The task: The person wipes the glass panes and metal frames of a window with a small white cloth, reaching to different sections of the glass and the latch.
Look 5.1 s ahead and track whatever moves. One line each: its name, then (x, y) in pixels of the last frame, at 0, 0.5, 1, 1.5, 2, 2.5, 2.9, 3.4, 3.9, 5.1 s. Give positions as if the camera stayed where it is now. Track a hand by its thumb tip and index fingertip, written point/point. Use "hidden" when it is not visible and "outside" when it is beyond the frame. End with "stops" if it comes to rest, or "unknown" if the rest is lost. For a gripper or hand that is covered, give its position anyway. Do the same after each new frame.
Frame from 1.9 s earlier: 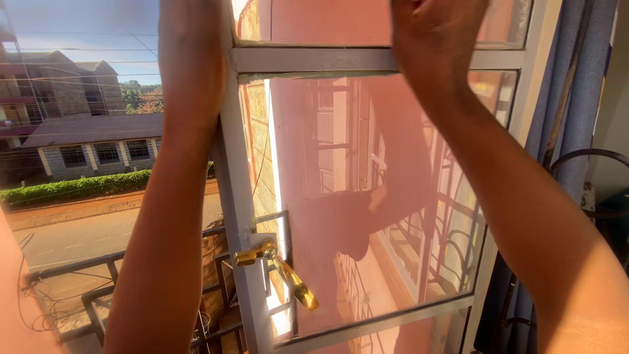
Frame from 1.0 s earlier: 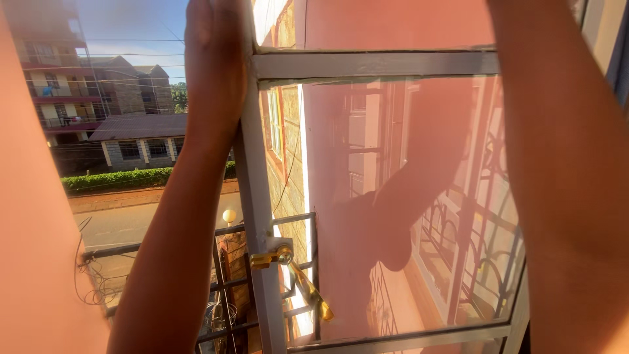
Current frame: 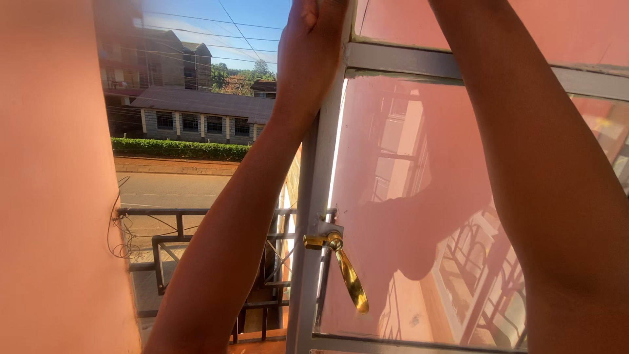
small white cloth: hidden (351, 58) (353, 57) (454, 69) outside outside outside (448, 103) (397, 77) (365, 65)
gray metal-framed glass window sash: (452, 221) (455, 194) (444, 191) (449, 195) (482, 202) (470, 204) (475, 200) (481, 194) (476, 190) (462, 191)
left hand: outside/(330, 24) (329, 44)/(318, 79) (318, 45)/(317, 83) (306, 54)/(314, 81) (319, 56)/(325, 61) (318, 64)/(327, 66) (329, 61)/(330, 73) (336, 53)/(346, 61) (336, 47)/(343, 68) (338, 55)/(345, 79)
right hand: (368, 7)/(369, 0) (349, 75)/(344, 57) (363, 67)/(347, 53) (415, 98)/(442, 80) (603, 91)/(621, 82) outside outside (471, 110)/(472, 101) (411, 84)/(408, 79) (368, 77)/(359, 66)

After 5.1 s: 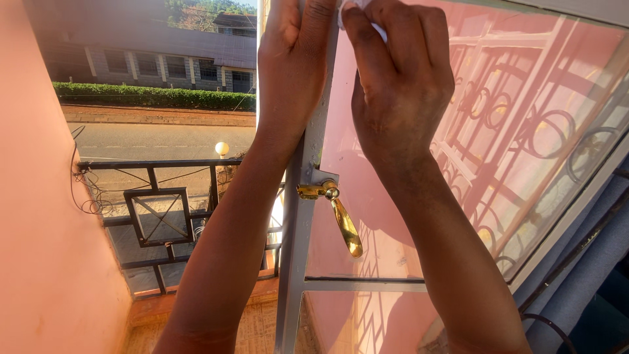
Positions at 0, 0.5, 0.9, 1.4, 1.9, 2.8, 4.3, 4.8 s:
small white cloth: (358, 14) (383, 78) (486, 115) (455, 135) (439, 133) (588, 119) (346, 188) (345, 186)
gray metal-framed glass window sash: (447, 157) (452, 161) (451, 162) (464, 162) (473, 159) (469, 151) (437, 163) (426, 147)
left hand: outside/(326, 31) outside/(335, 17) outside/(323, 32) (330, 9)/outside (333, 8)/(342, 22) (314, 8)/(321, 38) (313, 9)/(317, 40) (287, 37)/(284, 71)
right hand: (359, 30)/(351, 15) (376, 89)/(373, 84) (491, 123)/(487, 118) (483, 143)/(476, 134) (454, 139)/(450, 138) (581, 133)/(580, 119) (339, 202)/(353, 197) (334, 207)/(339, 205)

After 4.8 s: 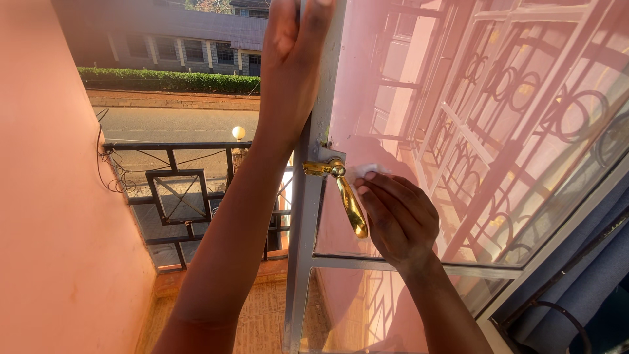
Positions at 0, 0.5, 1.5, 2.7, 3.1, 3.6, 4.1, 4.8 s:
small white cloth: (370, 173) (398, 216) (384, 231) (351, 196) (361, 229) (359, 248) (407, 244) (461, 249)
gray metal-framed glass window sash: (457, 133) (460, 139) (452, 139) (442, 140) (445, 140) (443, 141) (447, 146) (454, 148)
brass window latch handle: (347, 193) (347, 193) (286, 134) (296, 185) (300, 190) (298, 193) (307, 195) (312, 199)
left hand: (313, 16)/(309, 53) (324, 205)/(284, 168) (321, 134)/(262, 92) (320, 172)/(303, 150) (326, 176)/(307, 157) (325, 177)/(304, 161) (331, 180)/(311, 161) (339, 185)/(316, 164)
right hand: (357, 194)/(363, 192) (393, 222)/(394, 217) (376, 238)/(376, 235) (364, 204)/(359, 195) (364, 240)/(361, 234) (360, 257)/(361, 253) (397, 253)/(401, 250) (456, 254)/(455, 255)

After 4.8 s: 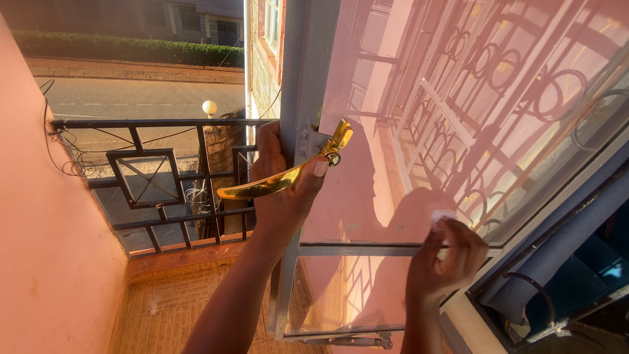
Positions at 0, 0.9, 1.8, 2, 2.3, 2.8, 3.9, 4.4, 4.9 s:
small white cloth: (443, 217) (415, 232) (411, 207) (467, 188) (429, 176) (527, 134) outside outside (527, 117)
gray metal-framed glass window sash: (447, 113) (467, 115) (462, 113) (461, 111) (463, 118) (471, 120) (469, 122) (464, 111) (485, 109)
left hand: (326, 157)/(298, 135) (317, 158)/(288, 134) (314, 157)/(283, 135) (311, 159)/(282, 136) (313, 160)/(285, 139) (320, 154)/(288, 136) (324, 144)/(297, 127) (318, 142)/(288, 131) (328, 147)/(300, 129)
right hand: (439, 223)/(438, 223) (429, 233)/(432, 235) (430, 212)/(433, 208) (469, 196)/(472, 191) (419, 187)/(421, 183) (508, 140)/(517, 128) outside outside outside

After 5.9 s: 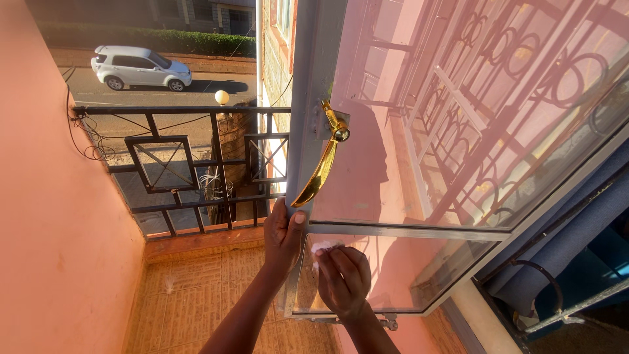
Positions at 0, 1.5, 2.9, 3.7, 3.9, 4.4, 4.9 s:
small white cloth: (324, 251) (344, 254) (474, 266) (470, 250) (504, 250) (416, 294) (418, 289)
gray metal-framed glass window sash: (447, 96) (451, 116) (454, 107) (440, 107) (443, 113) (447, 114) (441, 109)
left hand: (299, 213)/(303, 212) (315, 230)/(317, 221) (300, 231)/(301, 210) (294, 232)/(296, 218) (295, 235)/(297, 221) (300, 255)/(307, 239) (295, 259)/(300, 256)
right hand: (321, 250)/(320, 248) (346, 257)/(349, 251) (459, 264)/(465, 261) (476, 251)/(482, 245) (501, 249)/(509, 243) (415, 296)/(417, 292) (412, 288)/(414, 285)

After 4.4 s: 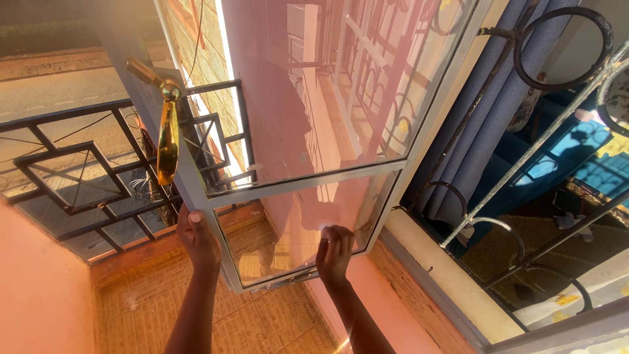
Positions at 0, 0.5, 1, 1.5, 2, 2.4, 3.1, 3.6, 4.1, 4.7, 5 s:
small white cloth: (326, 232) (329, 228) (295, 230) (257, 227) (231, 237) (253, 249) (317, 240) (290, 267) (362, 247) (365, 238) (360, 241)
left hand: (193, 215)/(209, 202) (204, 223)/(216, 221) (203, 227)/(218, 225) (202, 226)/(217, 228) (199, 224)/(215, 227) (200, 226)/(217, 212) (198, 228)/(208, 238) (199, 229)/(210, 237) (204, 227)/(220, 229) (202, 230)/(217, 237) (211, 235)/(224, 246)
right hand: (327, 234)/(326, 230) (325, 229)/(326, 225) (291, 235)/(288, 231) (259, 233)/(254, 230) (234, 246)/(227, 238) (261, 248)/(255, 245) (314, 245)/(308, 244) (296, 273)/(288, 269) (359, 246)/(362, 245) (362, 240)/(365, 240) (355, 242)/(358, 243)

